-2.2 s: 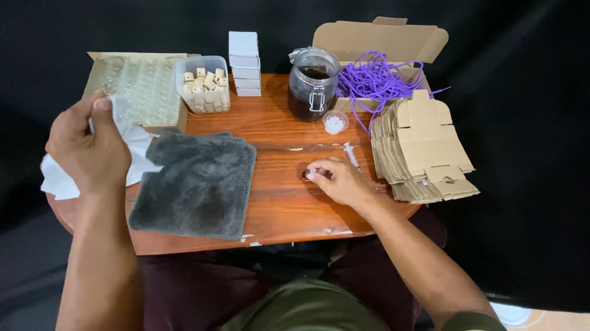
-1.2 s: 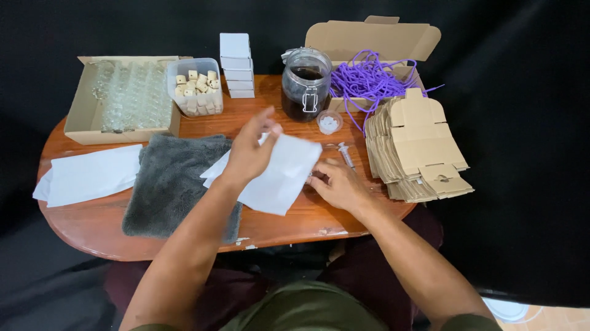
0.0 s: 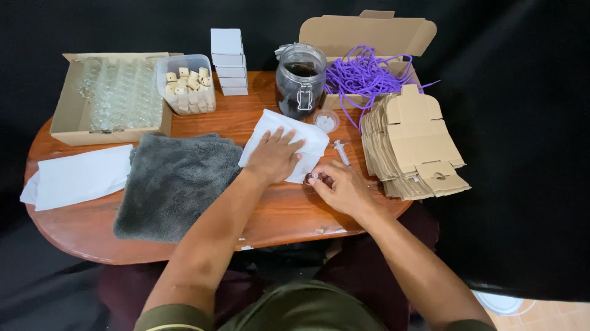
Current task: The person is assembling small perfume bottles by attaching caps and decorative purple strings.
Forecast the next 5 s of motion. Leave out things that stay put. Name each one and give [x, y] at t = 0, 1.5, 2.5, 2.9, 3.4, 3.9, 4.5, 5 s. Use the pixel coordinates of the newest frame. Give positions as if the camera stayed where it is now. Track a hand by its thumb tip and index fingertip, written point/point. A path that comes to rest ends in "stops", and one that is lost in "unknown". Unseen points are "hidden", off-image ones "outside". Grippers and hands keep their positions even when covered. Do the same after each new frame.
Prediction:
white tissue sheet: [284, 145] [108, 177] [98, 182] stops
small filled glass perfume bottle: [312, 178] [307, 176] [284, 155] stops
wooden bottle cap: hidden hidden hidden hidden hidden hidden [228, 102] [251, 132]
left hand: [300, 155]/[304, 143] [74, 156]/[71, 167] [259, 140]/[255, 134] [183, 83]/[180, 83] [194, 91]/[172, 85] [183, 88]/[172, 86] [222, 100]/[232, 93] [256, 146]/[257, 126]
right hand: [313, 183]/[313, 175] [309, 180]/[311, 176] [288, 158]/[286, 142] [295, 158]/[299, 137] [293, 159]/[298, 138] [294, 157]/[298, 137] [295, 152]/[296, 136] [354, 101]/[358, 100]

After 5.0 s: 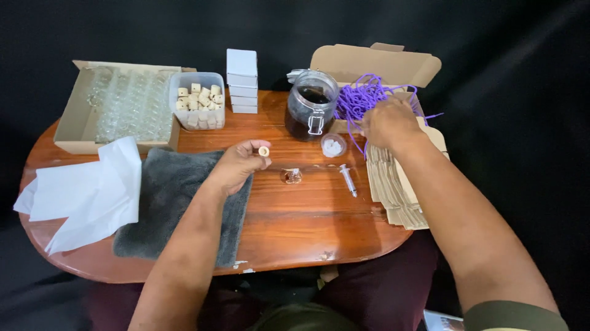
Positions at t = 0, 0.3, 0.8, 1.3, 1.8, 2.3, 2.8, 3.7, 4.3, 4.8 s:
wooden bottle cap: [264, 152] [265, 156] [267, 156] [265, 168] [266, 163] [270, 161] [285, 165] [296, 185] [296, 190] [296, 193]
purple string: hidden hidden [395, 32] [356, 141] [321, 198] [325, 179] [330, 182] [337, 190] stops
left hand: [268, 166]/[269, 146] [271, 170]/[272, 150] [273, 163]/[275, 151] [267, 176]/[275, 165] [268, 170]/[274, 157] [274, 171]/[277, 155] [287, 175]/[292, 159] [297, 194]/[303, 174] [298, 200]/[302, 181] [299, 202]/[303, 184]
right hand: [366, 128]/[369, 127] [370, 134]/[373, 136] [414, 37]/[411, 47] [361, 141]/[356, 140] [340, 195]/[336, 179] [299, 211]/[295, 207] [316, 185]/[310, 177] [311, 193]/[309, 192] stops

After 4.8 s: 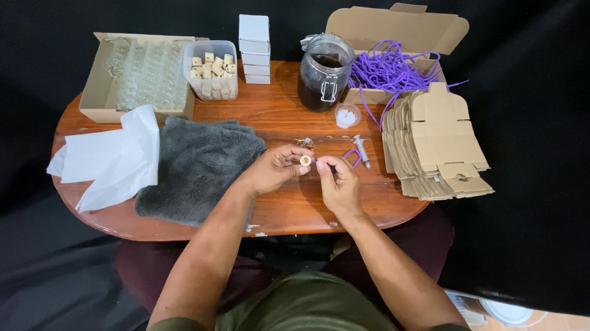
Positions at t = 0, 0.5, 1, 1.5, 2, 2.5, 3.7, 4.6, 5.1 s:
wooden bottle cap: [305, 161] [307, 162] [308, 167] [308, 167] [310, 170] [311, 169] [317, 171] stops
purple string: [349, 156] [346, 156] [348, 157] [349, 158] [348, 158] [347, 159] [349, 158] [345, 157] [328, 173]
left hand: [308, 170]/[312, 153] [310, 173]/[315, 155] [310, 177]/[316, 159] [310, 177]/[316, 158] [313, 179]/[316, 161] [317, 178]/[319, 159] [312, 169]/[313, 168] [310, 169]/[310, 168] [297, 152]/[299, 157]
right hand: [321, 161]/[319, 159] [317, 169]/[313, 159] [318, 172]/[316, 167] [319, 172]/[315, 166] [320, 173]/[316, 167] [314, 177]/[311, 162] stops

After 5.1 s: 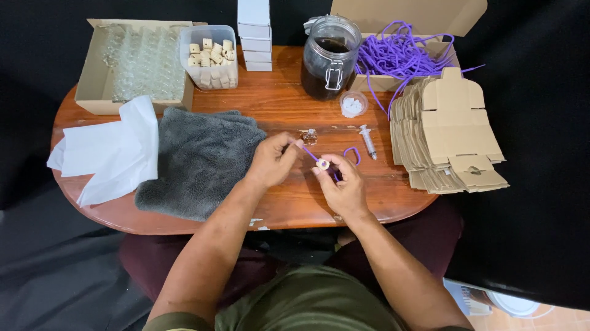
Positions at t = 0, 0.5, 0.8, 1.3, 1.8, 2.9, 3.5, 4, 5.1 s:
wooden bottle cap: [323, 165] [322, 165] [319, 165] [306, 159] [313, 160] [299, 140] [295, 136] [302, 145] [295, 137]
purple string: [332, 165] [334, 165] [331, 169] [317, 163] [327, 156] [321, 159] [318, 157] [313, 160] [312, 158]
left hand: [299, 144]/[302, 148] [314, 157]/[318, 158] [318, 162]/[320, 158] [311, 158]/[320, 150] [317, 172]/[317, 153] [304, 148]/[301, 130] [301, 144]/[297, 127] [309, 153]/[309, 133] [302, 144]/[297, 126]
right hand: [316, 168]/[323, 157] [314, 168]/[320, 158] [314, 169]/[321, 160] [327, 164]/[331, 142] [320, 165]/[317, 159] [343, 155]/[343, 154] [343, 155]/[346, 149] [316, 158]/[318, 135] [327, 152]/[325, 148]

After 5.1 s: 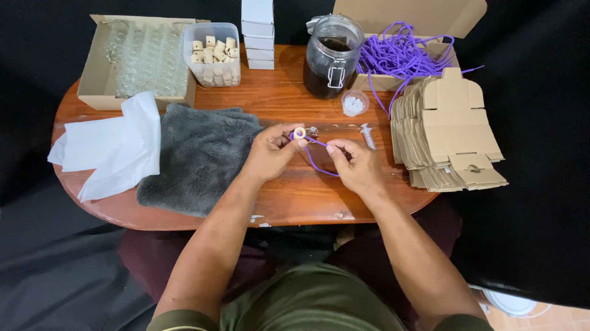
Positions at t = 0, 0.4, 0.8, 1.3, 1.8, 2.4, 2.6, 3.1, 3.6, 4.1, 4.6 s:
wooden bottle cap: [300, 133] [287, 121] [288, 123] [284, 138] [283, 143] [281, 148] stops
purple string: [315, 154] [313, 151] [311, 155] [308, 161] [319, 167] [293, 161] [293, 161] [292, 160] [292, 161] [304, 165] [307, 170]
left hand: [306, 141]/[302, 123] [292, 127]/[286, 111] [293, 129]/[286, 116] [287, 145]/[281, 136] [306, 160]/[296, 150] [335, 175]/[334, 170] [336, 171]/[333, 168] [336, 170]/[338, 166] [336, 171]/[337, 166] [340, 171]/[346, 177] [319, 171]/[329, 175]
right hand: [330, 149]/[328, 145] [349, 162]/[342, 154] [340, 173]/[337, 165] [341, 174]/[343, 173] [349, 176]/[351, 174] [351, 179]/[350, 170] [349, 176]/[349, 166] [348, 166]/[344, 159] [345, 169]/[341, 163] [342, 184]/[337, 180] [331, 208]/[329, 210]

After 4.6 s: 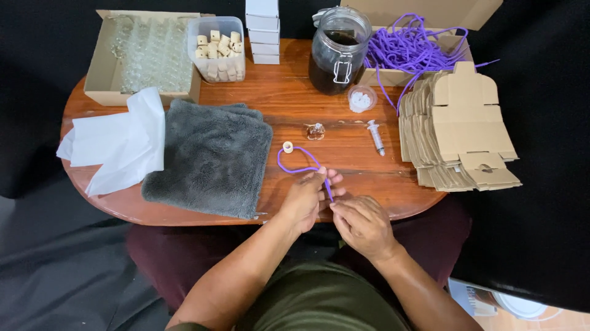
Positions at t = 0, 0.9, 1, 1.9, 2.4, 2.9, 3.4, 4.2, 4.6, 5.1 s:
wooden bottle cap: [288, 147] [309, 147] [313, 148] [344, 172] [349, 171] [352, 176] [351, 180] [345, 163] [338, 163] [290, 145]
purple string: [312, 168] [315, 196] [314, 191] [327, 192] [329, 192] [327, 185] [331, 186] [334, 180] [329, 180] [310, 178]
left hand: [324, 169]/[335, 173] [311, 157]/[321, 161] [313, 158]/[323, 165] [335, 190]/[337, 199] [338, 189]/[341, 198] [343, 181]/[342, 186] [340, 192]/[339, 194] [344, 183]/[337, 192] [343, 174]/[344, 183] [299, 150]/[316, 144]
right hand: [336, 207]/[333, 209] [330, 245]/[326, 243] [327, 246]/[328, 235] [347, 174]/[347, 159] [349, 175]/[349, 164] [350, 179]/[353, 165] [349, 180]/[351, 167] [341, 161]/[338, 153] [341, 152]/[339, 144] [314, 192]/[318, 163]

